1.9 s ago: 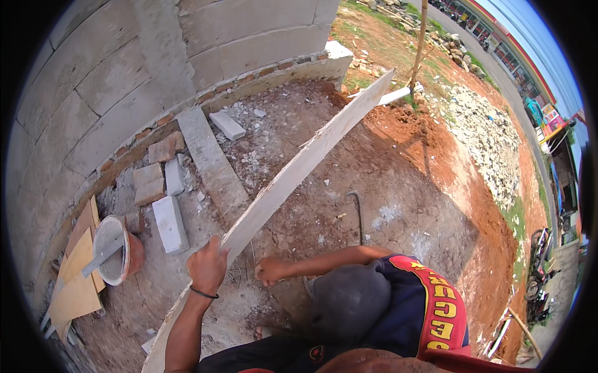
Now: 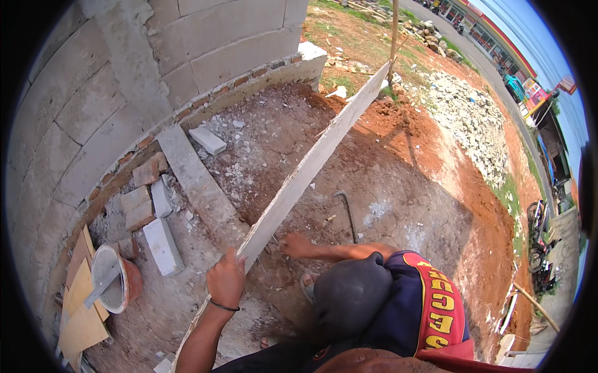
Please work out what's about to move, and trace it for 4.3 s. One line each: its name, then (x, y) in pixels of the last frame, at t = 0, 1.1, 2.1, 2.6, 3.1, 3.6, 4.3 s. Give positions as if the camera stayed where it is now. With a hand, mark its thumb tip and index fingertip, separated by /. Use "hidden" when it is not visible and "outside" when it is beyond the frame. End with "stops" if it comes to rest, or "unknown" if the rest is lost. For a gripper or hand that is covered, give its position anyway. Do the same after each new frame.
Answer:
long pale wooden board: (262, 233) (264, 236) (261, 229) (260, 232) (254, 238) (231, 259) (208, 271)
left hand: (244, 261)/(233, 257) (249, 259)/(239, 257) (242, 254)/(233, 246) (242, 258)/(232, 249) (242, 262)/(228, 255) (219, 272)/(210, 266) (231, 244)/(223, 239)
right hand: (282, 248)/(287, 246) (285, 244)/(293, 246) (286, 243)/(293, 245) (287, 248)/(295, 248) (278, 290)/(285, 286) (281, 296)/(291, 295) (264, 236)/(269, 230)

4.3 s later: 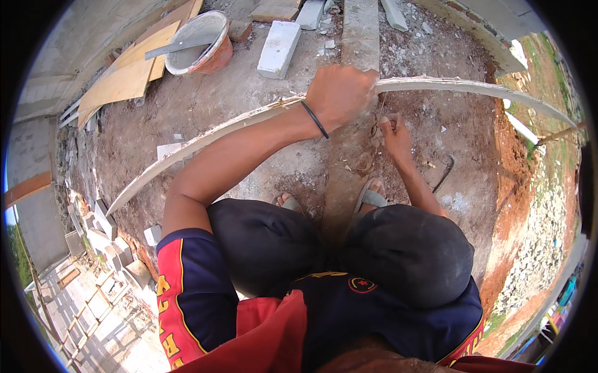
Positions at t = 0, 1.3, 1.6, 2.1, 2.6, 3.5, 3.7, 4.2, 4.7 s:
long pale wooden board: (322, 94) (369, 115) (355, 123) (360, 86) (347, 89) (392, 105) (377, 100) (371, 100) (367, 101)
left hand: (371, 94)/(367, 83) (374, 122)/(366, 99) (353, 131)/(346, 119) (365, 90)/(356, 82) (353, 89)/(342, 78) (389, 111)/(382, 94) (363, 104)/(354, 82) (356, 99)/(349, 82) (361, 102)/(350, 86)
right hand: (382, 120)/(386, 121) (395, 140)/(390, 146) (393, 138)/(390, 144) (377, 146)/(375, 153) (330, 145)/(337, 151) (365, 131)/(368, 140) (366, 129)/(368, 139) (372, 135)/(375, 135) (373, 138)/(374, 148)

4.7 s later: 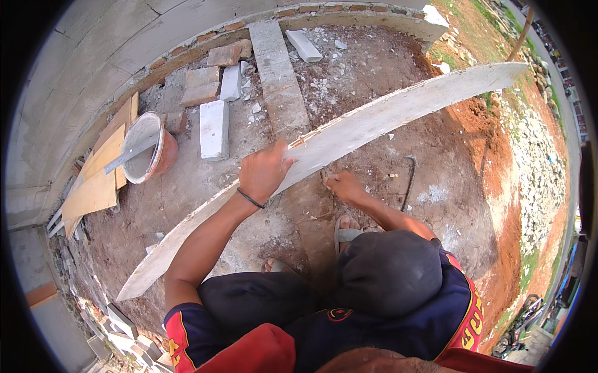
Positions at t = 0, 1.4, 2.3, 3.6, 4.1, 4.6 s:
long pale wooden board: (301, 158) (270, 166) (280, 168) (311, 150) (296, 155) (297, 162)
left hand: (296, 161)/(281, 151) (314, 142)/(302, 132) (282, 170)/(269, 165) (309, 157)/(302, 141) (297, 156)/(290, 142) (298, 157)/(289, 145)
right hand: (327, 181)/(332, 188) (324, 193)/(330, 197) (295, 220)/(302, 223) (325, 181)/(328, 181) (329, 180)/(331, 185) (330, 179)/(335, 185)

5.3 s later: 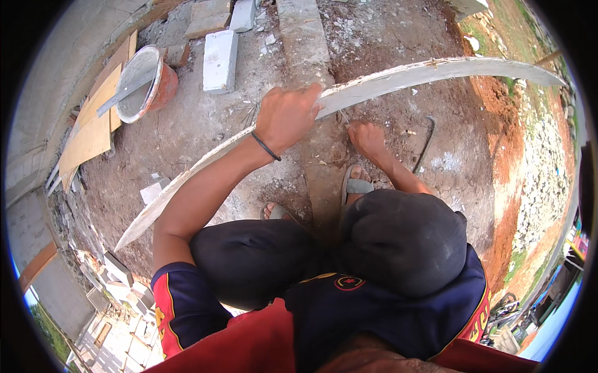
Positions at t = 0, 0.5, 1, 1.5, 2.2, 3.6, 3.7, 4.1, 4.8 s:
long pale wooden board: (320, 104) (330, 89) (262, 112) (263, 117) (287, 100) (323, 90) (318, 98) (294, 87) (302, 105)
left hand: (313, 110)/(309, 94) (309, 94)/(304, 80) (314, 84)/(310, 78) (318, 83)/(314, 76) (318, 74)/(311, 62) (324, 83)/(298, 73) (324, 94)/(302, 92) (297, 60)/(276, 61) (313, 96)/(295, 82)
right hand: (347, 129)/(350, 129) (346, 115)/(351, 112) (343, 113)/(347, 121) (353, 110)/(359, 114) (305, 148)/(314, 144) (346, 104)/(342, 107) (346, 105)/(341, 109) (350, 108)/(351, 115) (349, 121)/(348, 131)

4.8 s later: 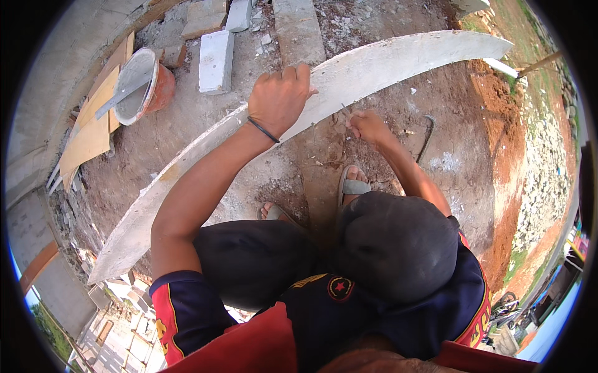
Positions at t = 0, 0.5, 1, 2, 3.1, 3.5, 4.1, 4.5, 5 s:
long pale wooden board: (301, 102) (298, 100) (301, 108) (264, 70) (108, 61) (67, 73) (79, 123) stops
bunch of metal nails: (268, 142) (268, 142) (268, 142) (268, 142) (268, 142) (268, 142) (268, 142) (268, 142) (256, 134)
left hand: (313, 93)/(295, 78) (312, 93)/(304, 86) (320, 99)/(305, 88) (291, 79)/(284, 80) (53, 131)/(42, 135) unknown
right hand: (350, 120)/(349, 129) (314, 141)/(313, 148) (333, 131)/(334, 130) (323, 135)/(326, 113) (438, 24)/(441, 13) unknown

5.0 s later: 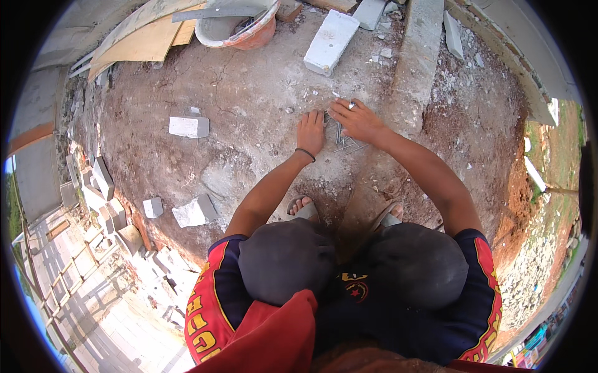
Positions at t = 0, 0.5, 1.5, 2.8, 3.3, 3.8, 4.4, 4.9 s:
bunch of metal nails: (336, 132) (335, 143) (329, 138) (310, 129) (308, 128) (275, 87) (224, 30) (224, 30)
left hand: (322, 125)/(321, 113) (328, 143)/(328, 132) (319, 142)/(318, 135) (311, 130)/(310, 123) (314, 126)/(314, 121) (214, 15)/(220, 19) (273, 279)/(273, 210) (263, 232)/(257, 200)
right hand: (343, 130)/(334, 113) (352, 154)/(336, 128) (345, 136)/(341, 131) (351, 106)/(345, 99) (335, 115)/(337, 112) (450, 175)/(455, 178) (414, 204)/(421, 204) (405, 236)/(413, 234)

